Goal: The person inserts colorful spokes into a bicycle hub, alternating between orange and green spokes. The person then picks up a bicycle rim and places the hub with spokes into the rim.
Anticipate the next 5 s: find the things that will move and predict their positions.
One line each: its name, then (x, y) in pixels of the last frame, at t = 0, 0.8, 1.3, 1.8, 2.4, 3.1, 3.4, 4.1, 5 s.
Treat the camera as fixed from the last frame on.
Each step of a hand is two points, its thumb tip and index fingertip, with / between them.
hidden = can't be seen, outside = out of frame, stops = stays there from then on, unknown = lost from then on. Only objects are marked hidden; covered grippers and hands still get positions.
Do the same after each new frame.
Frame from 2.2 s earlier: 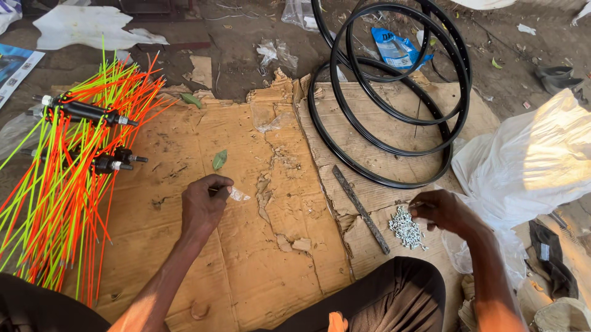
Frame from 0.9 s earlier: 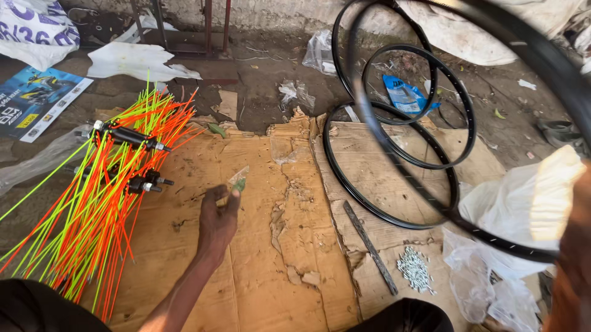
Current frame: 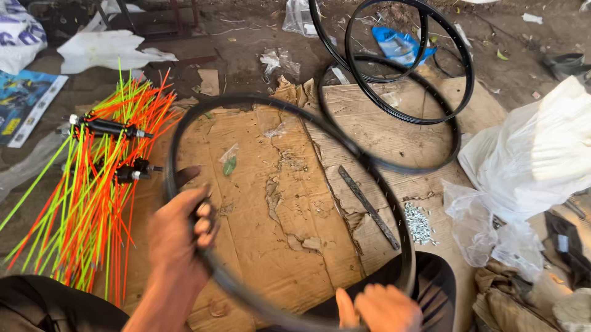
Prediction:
black bicycle rim: (290, 217) (344, 33) (315, 45) (294, 36) (303, 32) (192, 182) (166, 194) (281, 189) (285, 187)
hub with orange and green spokes: (105, 127) (105, 127) (105, 127) (105, 127) (105, 127) (105, 127) (105, 127) (105, 127) (102, 80)
left hand: (199, 191)/(194, 177) outside outside (355, 47)/(340, 55) (371, 42)/(349, 51) (92, 131)/(129, 134) outside/(44, 266) (220, 231)/(194, 236) (131, 113)/(86, 93)
right hand: (344, 291)/(367, 316) (279, 199)/(281, 199) (258, 192)/(261, 190) (276, 164)/(276, 166) (304, 162)/(285, 178) (291, 289)/(310, 262) (325, 295)/(349, 284) (286, 299)/(309, 275) (312, 274)/(303, 256)

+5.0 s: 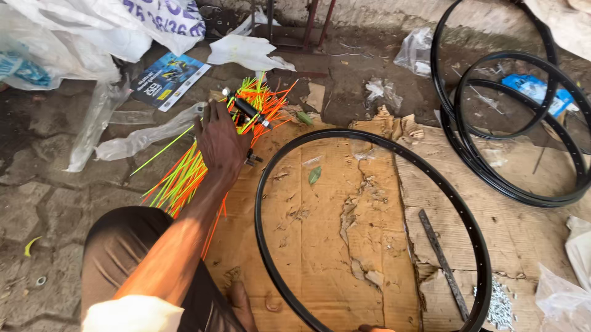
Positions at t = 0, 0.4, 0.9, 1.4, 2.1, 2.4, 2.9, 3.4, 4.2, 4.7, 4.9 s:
black bicycle rim: (372, 238) (390, 262) stops
hub with orange and green spokes: (246, 108) (318, 39) (459, 206) (410, 197) (401, 204) (391, 202) (394, 197) (396, 197) (391, 188) (394, 192) (394, 193)
left hand: (250, 133)/(224, 111) (290, 74)/(285, 18) (392, 183)/(382, 153) (340, 183)/(336, 172) (353, 189)/(335, 165) (377, 221)/(369, 214) (375, 221)/(371, 211) (378, 191)/(372, 195) (386, 197)/(388, 198) (376, 196)/(374, 193) (377, 195)/(371, 195)
right hand: outside/(369, 312) (375, 304)/(380, 259) (378, 203)/(397, 171) (426, 298)/(410, 311) (399, 276)/(390, 291) (390, 271)/(382, 283) (394, 265)/(381, 261) (391, 266)/(375, 268) (410, 253)/(393, 247) (401, 264)/(408, 242) (402, 256)/(399, 249)

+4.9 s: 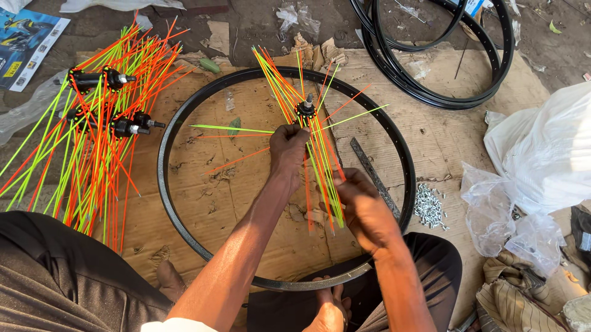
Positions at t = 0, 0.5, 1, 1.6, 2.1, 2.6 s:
left hand: (308, 129)/(304, 131) (312, 133)/(292, 129) (312, 145)/(294, 130) (312, 143)/(304, 149) (312, 150)/(305, 145) (341, 153)/(323, 144)
right hand: (334, 181)/(332, 176) (344, 182)/(335, 174) (344, 178)/(328, 176) (345, 177)/(326, 176) (347, 176)/(338, 176) (421, 178)/(416, 175)

